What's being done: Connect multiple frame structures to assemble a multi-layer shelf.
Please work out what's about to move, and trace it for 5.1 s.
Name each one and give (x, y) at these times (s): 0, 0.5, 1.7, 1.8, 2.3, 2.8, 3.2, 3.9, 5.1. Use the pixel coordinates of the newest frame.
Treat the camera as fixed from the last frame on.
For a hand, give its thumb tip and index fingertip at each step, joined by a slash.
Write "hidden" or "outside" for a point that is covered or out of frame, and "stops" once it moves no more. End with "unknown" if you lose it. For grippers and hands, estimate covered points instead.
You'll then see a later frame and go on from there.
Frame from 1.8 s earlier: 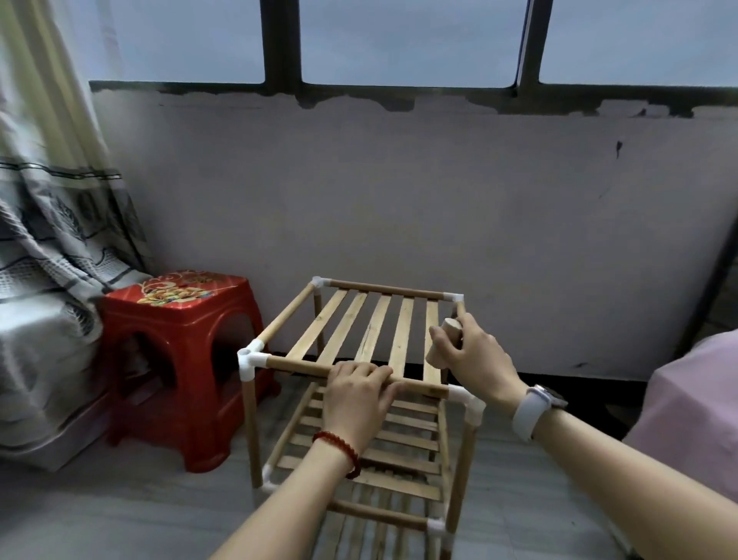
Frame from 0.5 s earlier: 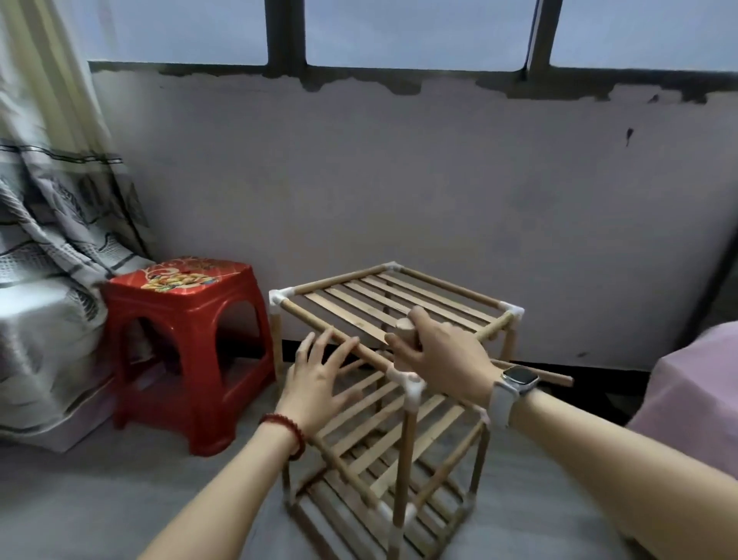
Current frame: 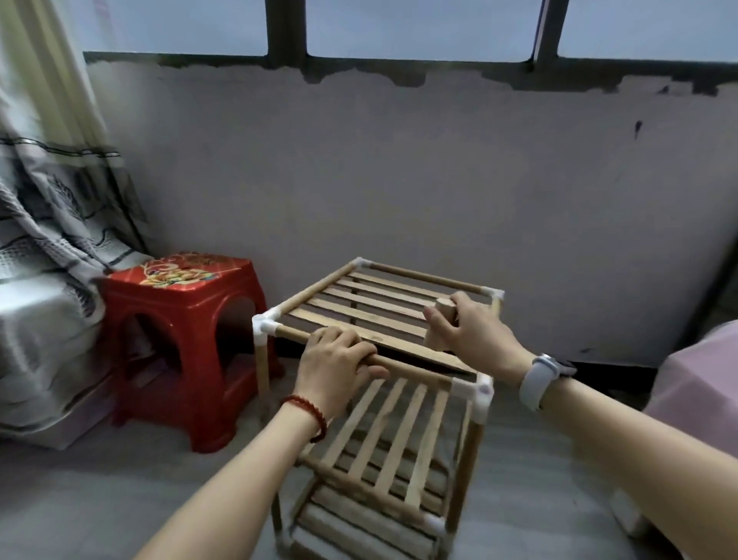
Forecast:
wooden slatted shelf with white connectors: (381, 398) (375, 403) (362, 411) (363, 409) (336, 409) (352, 442) (368, 437) (384, 466) (381, 466)
small wooden mallet: (444, 315) (389, 327) (331, 324) (348, 319) (351, 306) (492, 351) (548, 475) (578, 497) (563, 510)
left hand: (387, 365)/(374, 360) (322, 387)/(315, 343) (316, 412)/(324, 428) (317, 417)/(324, 430) (279, 361)/(290, 374) (415, 355)/(409, 370) (495, 451)/(475, 452) (512, 512)/(485, 516) (511, 508)/(475, 515)
right hand: (425, 305)/(438, 317) (367, 320)/(378, 329) (312, 311)/(325, 321) (337, 302)/(345, 313) (361, 277)/(346, 303) (513, 321)/(481, 337) (563, 452)/(542, 465) (568, 476)/(573, 495) (536, 502)/(552, 505)

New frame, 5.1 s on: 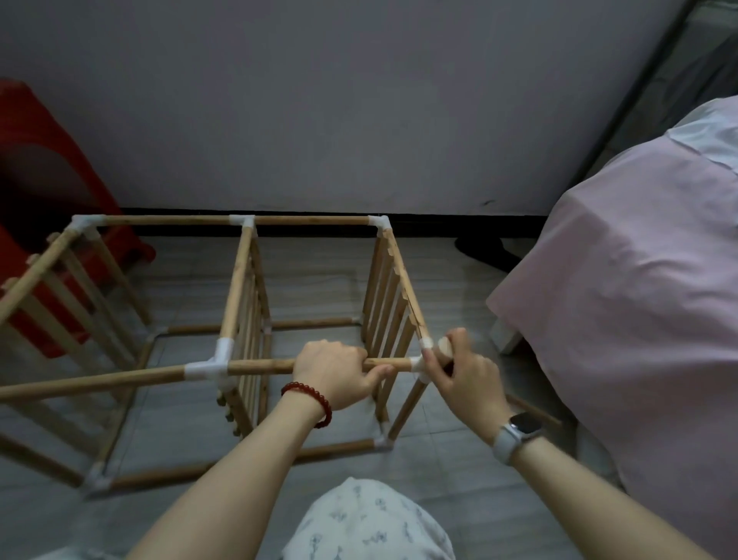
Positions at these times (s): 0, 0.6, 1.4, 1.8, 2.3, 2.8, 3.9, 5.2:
wooden slatted shelf with white connectors: (244, 341) (250, 285) (250, 264) (250, 264) (250, 259) (244, 259) (240, 258) (235, 292)
small wooden mallet: (445, 352) (414, 219) (415, 156) (379, 205) (406, 216) (399, 221) (371, 196) (227, 182)
left hand: (393, 359)/(357, 371) (357, 251)/(351, 231) (353, 231)/(344, 212) (348, 226)/(340, 218) (343, 216)/(337, 223) (337, 216)/(331, 222) (336, 218)/(333, 221) (199, 227)/(201, 238)
right hand: (419, 349)/(435, 349) (399, 218)/(416, 225) (397, 158)/(407, 169) (363, 199)/(378, 211) (419, 200)/(408, 214) (402, 206)/(394, 221) (362, 185)/(377, 193) (214, 179)/(235, 177)

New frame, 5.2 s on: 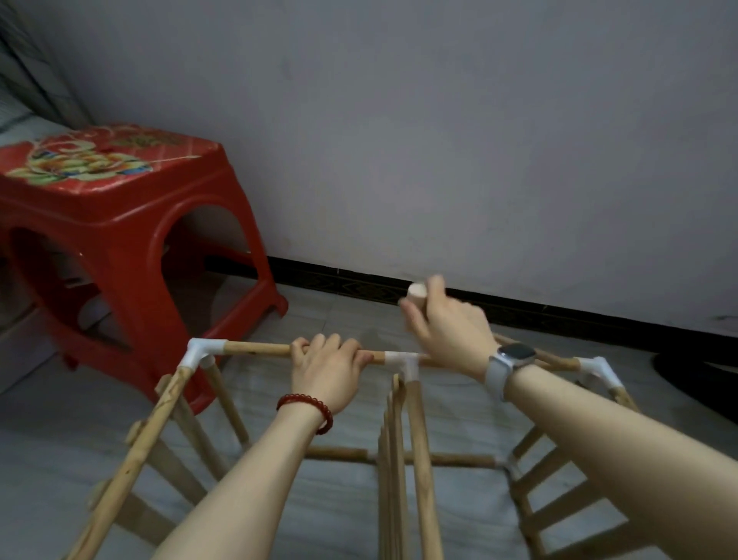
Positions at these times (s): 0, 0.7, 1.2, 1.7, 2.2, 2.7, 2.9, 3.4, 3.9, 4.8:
wooden slatted shelf with white connectors: (398, 456) (394, 479) outside outside (429, 529) (419, 494) (414, 494) (421, 477) (421, 455) (417, 441)
small wooden mallet: (417, 297) (408, 316) outside outside outside outside outside outside outside outside
left hand: (365, 345)/(361, 351) (362, 342)/(358, 336) outside outside outside outside outside outside stops
right hand: (404, 294)/(427, 288) (395, 315)/(420, 305) outside outside outside outside outside outside outside outside

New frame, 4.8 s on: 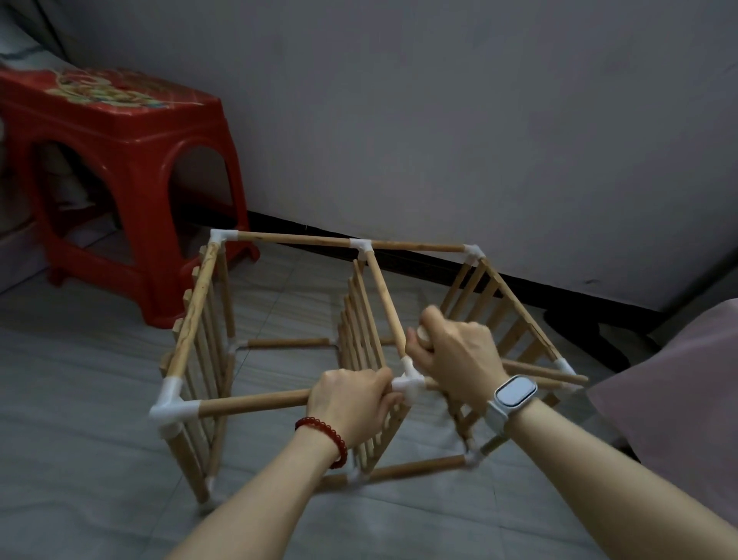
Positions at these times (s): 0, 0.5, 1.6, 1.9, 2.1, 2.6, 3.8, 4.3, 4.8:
wooden slatted shelf with white connectors: (363, 335) (365, 328) (361, 337) (352, 337) (350, 334) (361, 349) (361, 349) (371, 345) (387, 373)
small wooden mallet: (426, 338) (472, 293) (458, 328) (464, 352) (481, 341) (464, 317) (392, 171) (334, 224) (213, 167)
left hand: (404, 381)/(390, 378) (397, 380)/(377, 389) (410, 379)/(392, 380) (415, 341)/(394, 336) (419, 336)/(401, 296) (387, 323)/(383, 314) (326, 259)/(320, 225) (240, 254)/(222, 220) (219, 289)/(202, 266)
right hand: (409, 323)/(425, 333) (453, 280)/(455, 294) (446, 308)/(456, 315) (453, 335)/(463, 344) (476, 321)/(477, 335) (446, 315)/(457, 317) (375, 175)/(387, 183) (320, 216)/(332, 229) (199, 164)/(217, 167)

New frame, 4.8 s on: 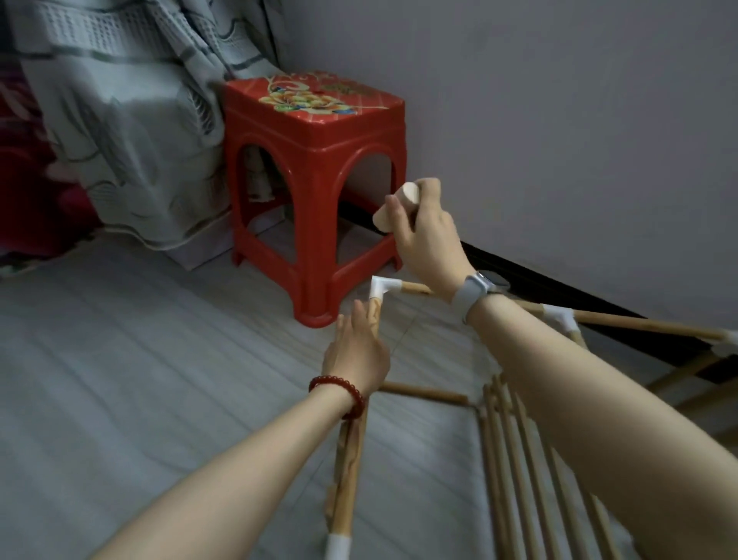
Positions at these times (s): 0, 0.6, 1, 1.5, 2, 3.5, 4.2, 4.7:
wooden slatted shelf with white connectors: (530, 450) (530, 435) (522, 435) (532, 475) (524, 428) (631, 478) (672, 449) (632, 393)
small wooden mallet: (401, 202) (381, 218) (393, 209) (503, 418) (565, 477) outside outside outside
left hand: (374, 335)/(360, 301) (371, 327)/(360, 303) (372, 323)/(366, 307) (353, 435)/(346, 427) (394, 481)/(361, 478) outside outside (735, 421)/outside
right hand: (389, 199)/(405, 201) (372, 215)/(388, 213) (381, 199)/(393, 204) (485, 405)/(499, 412) (538, 469)/(559, 471) outside outside outside

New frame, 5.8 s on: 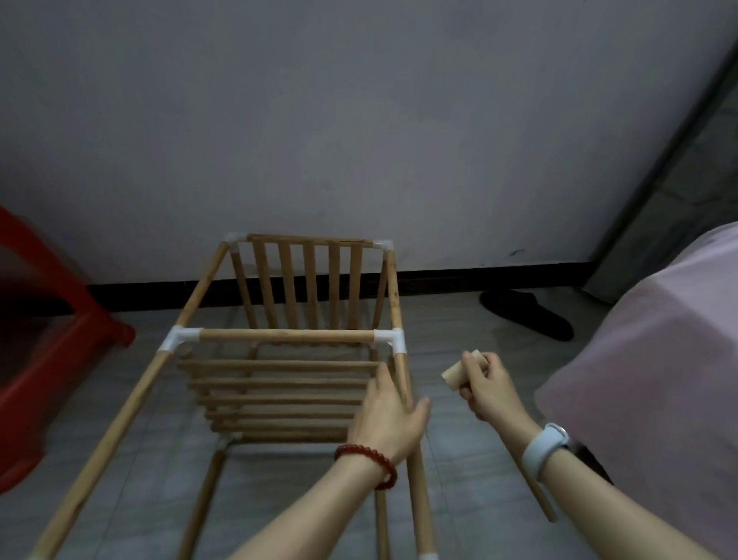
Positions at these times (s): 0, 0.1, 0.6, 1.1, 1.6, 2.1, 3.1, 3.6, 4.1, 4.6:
wooden slatted shelf with white connectors: (294, 393) (296, 397) (260, 393) (191, 423) (150, 495) (218, 485) (251, 508) (266, 506) (275, 501) (273, 496)
small wooden mallet: (465, 371) (470, 387) (445, 414) (288, 460) (301, 502) (449, 470) (527, 500) outside outside outside
left hand: (425, 393)/(387, 356) (435, 420)/(398, 386) (325, 350)/(334, 355) (94, 348)/(98, 364) (1, 554)/(20, 558) outside outside/(225, 485) outside/(289, 507) outside/(291, 515) outside/(287, 507)
right hand: (463, 349)/(463, 359) (469, 365)/(469, 376) (439, 391)/(439, 403) (274, 422)/(279, 443) (280, 471)/(303, 485) (439, 451)/(451, 445) (503, 499)/(519, 487) outside outside outside

